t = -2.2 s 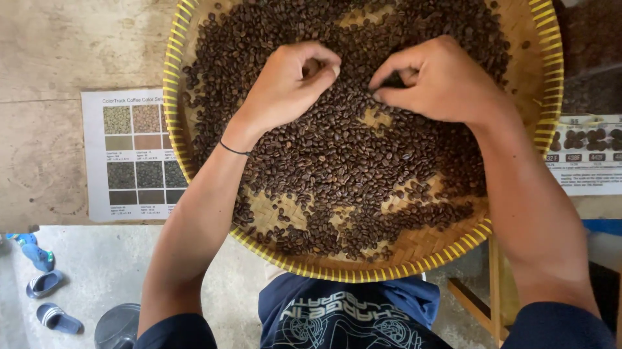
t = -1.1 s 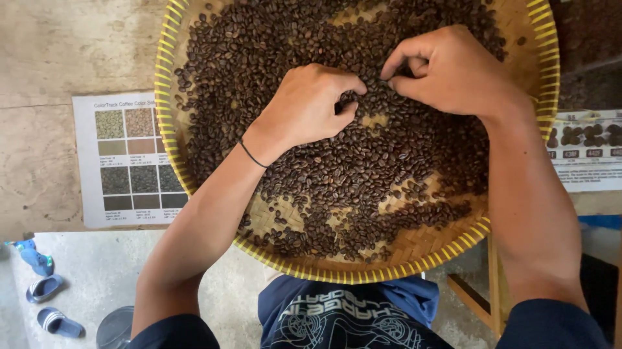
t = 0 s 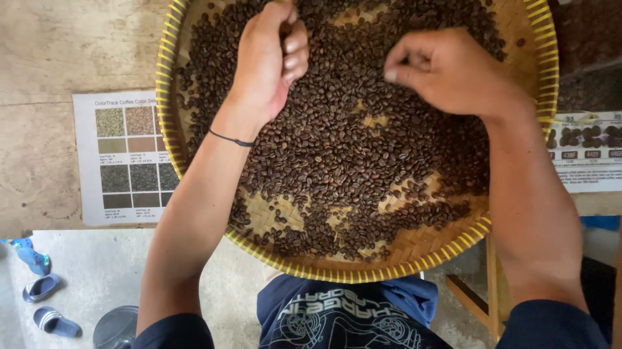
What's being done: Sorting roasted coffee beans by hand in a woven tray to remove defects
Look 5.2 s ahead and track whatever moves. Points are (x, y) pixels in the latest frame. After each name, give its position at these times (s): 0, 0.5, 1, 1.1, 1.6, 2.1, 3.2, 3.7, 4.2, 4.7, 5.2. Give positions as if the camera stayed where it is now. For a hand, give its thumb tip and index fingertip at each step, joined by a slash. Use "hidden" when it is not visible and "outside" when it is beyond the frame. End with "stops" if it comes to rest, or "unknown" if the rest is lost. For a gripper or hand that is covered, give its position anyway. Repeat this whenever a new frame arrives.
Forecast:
small handful of defective coffee beans: hidden hidden hidden hidden hidden hidden (340, 69) (367, 96) (400, 111) (526, 60) outside
left hand: (290, 8)/(286, 29) (291, 29)/(301, 24) (301, 26)/(318, 40) (303, 32)/(320, 44) (346, 97)/(353, 94) (344, 125)/(350, 119) (319, 34)/(348, 32) (332, 39)/(396, 19) (495, 90)/(509, 20) (395, 108)/(397, 81) (410, 148)/(415, 106)
right hand: (389, 73)/(388, 76) (380, 85)/(361, 92) (386, 87)/(376, 87) (400, 90)/(389, 90) (386, 91)/(385, 94) (396, 69)/(387, 79) (362, 26)/(329, 27) (409, 27)/(379, 4) (416, 77)/(383, 72) outside outside

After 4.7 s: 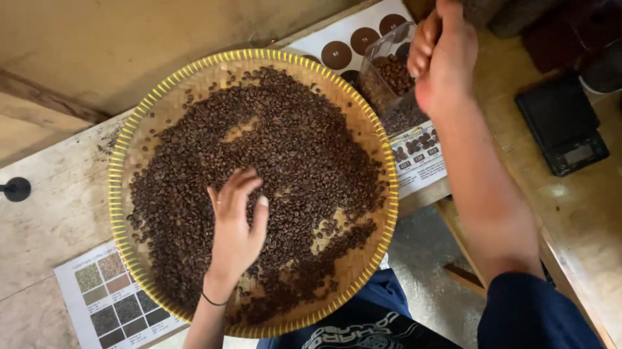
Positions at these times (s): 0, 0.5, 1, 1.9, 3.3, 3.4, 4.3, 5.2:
pile of roasted coffee beans: (255, 184) (255, 184) (258, 184) (262, 192) (263, 206) (262, 209) (263, 213) (260, 207)
small handful of defective coffee beans: (329, 138) (388, 74) hidden hidden hidden hidden hidden hidden
left hand: (265, 198)/(261, 181) (293, 212)/(285, 185) (271, 213)/(249, 181) (234, 211)/(208, 188) (210, 167)/(190, 142) (214, 182)/(198, 157) (265, 256)/(237, 213) (200, 196)/(191, 172)
right hand: (437, 3)/(431, 38) (413, 14)/(391, 13) (326, 114)/(303, 100) (240, 216)/(217, 199) (215, 164)/(193, 139) (220, 178)/(198, 155) (272, 241)/(244, 207) (237, 264)/(214, 240)

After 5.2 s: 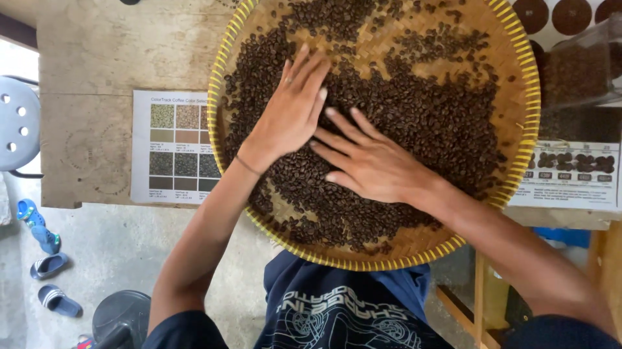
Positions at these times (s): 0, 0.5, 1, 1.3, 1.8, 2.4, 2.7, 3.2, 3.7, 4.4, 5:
left hand: (325, 90)/(329, 58) (330, 79)/(325, 42) (335, 92)/(328, 52) (330, 84)/(328, 46) (347, 54)/(353, 42) (344, 63)/(345, 49) (333, 51)/(338, 41) (319, 55)/(325, 52) (331, 115)/(335, 113) (317, 100)/(327, 102) (321, 100)/(326, 100)
right hand: (328, 178)/(313, 143) (326, 131)/(327, 81) (361, 122)/(369, 67) (335, 150)/(331, 97) (376, 88)/(364, 82) (366, 53)/(364, 40) (377, 53)/(378, 50) (361, 65)/(359, 55) (372, 52)/(367, 53) (348, 96)/(345, 91) (373, 71)/(368, 80)

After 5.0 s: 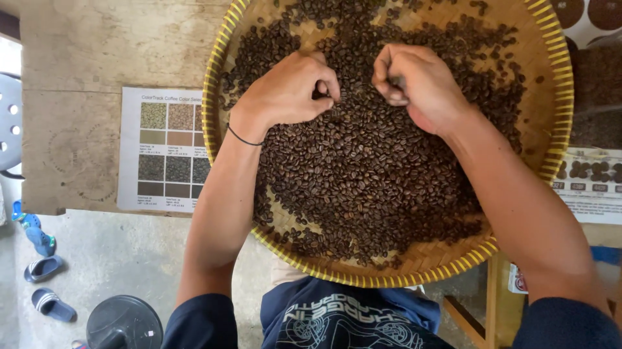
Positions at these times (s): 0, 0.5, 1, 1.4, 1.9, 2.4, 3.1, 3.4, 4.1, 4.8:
left hand: (329, 102)/(335, 103) (316, 65)/(321, 71) (335, 64)/(336, 64) (368, 80)/(368, 77) (342, 99)/(356, 104) (354, 103)/(360, 100) (355, 103)/(353, 108) (356, 89)/(355, 89) (351, 72)/(358, 72) (348, 125)/(349, 121)
right hand: (389, 71)/(384, 81) (339, 112)/(335, 102) (366, 78)/(361, 83) (371, 63)/(355, 79) (366, 119)/(365, 113) (393, 81)/(377, 96) (366, 112)/(360, 105) (373, 100)/(371, 99) (370, 121)/(361, 120) (396, 64)/(384, 83)

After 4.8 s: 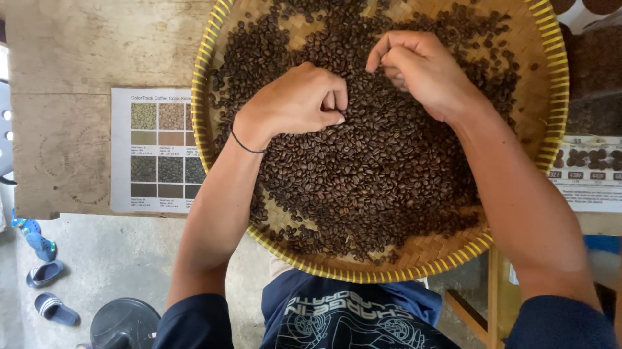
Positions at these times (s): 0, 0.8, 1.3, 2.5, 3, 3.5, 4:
left hand: (340, 119)/(341, 115) (320, 31)/(328, 31) (313, 38)/(325, 34) (337, 32)/(333, 44) (343, 25)/(352, 20) (354, 38)/(355, 39) (330, 41)/(340, 37)
right hand: (386, 54)/(375, 73) (355, 89)/(356, 86) (350, 69)/(347, 63) (390, 20)/(382, 18) (367, 64)/(357, 59) (391, 28)/(381, 21) (402, 26)/(389, 22)

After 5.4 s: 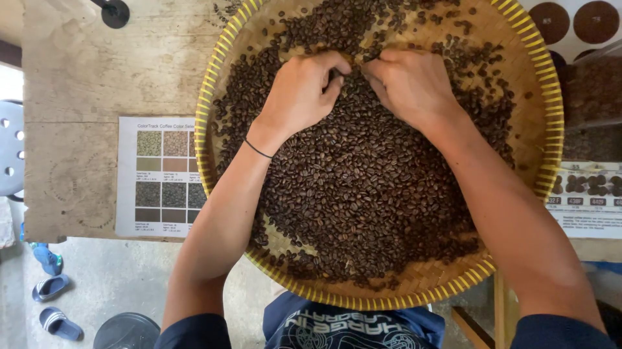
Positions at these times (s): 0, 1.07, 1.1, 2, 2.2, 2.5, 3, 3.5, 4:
left hand: (336, 79)/(347, 73) (329, 70)/(329, 73) (327, 70)/(327, 73) (341, 98)/(344, 99) (320, 103)/(329, 105) (306, 114)/(321, 117) (326, 131)/(333, 132) (332, 126)/(338, 125) (311, 65)/(311, 87)
right hand: (370, 73)/(369, 73) (346, 111)/(338, 107) (343, 112)/(337, 107) (357, 109)/(358, 107) (349, 124)/(339, 121) (333, 139)/(329, 137) (385, 87)/(379, 93) (348, 140)/(343, 135) (358, 115)/(354, 115)

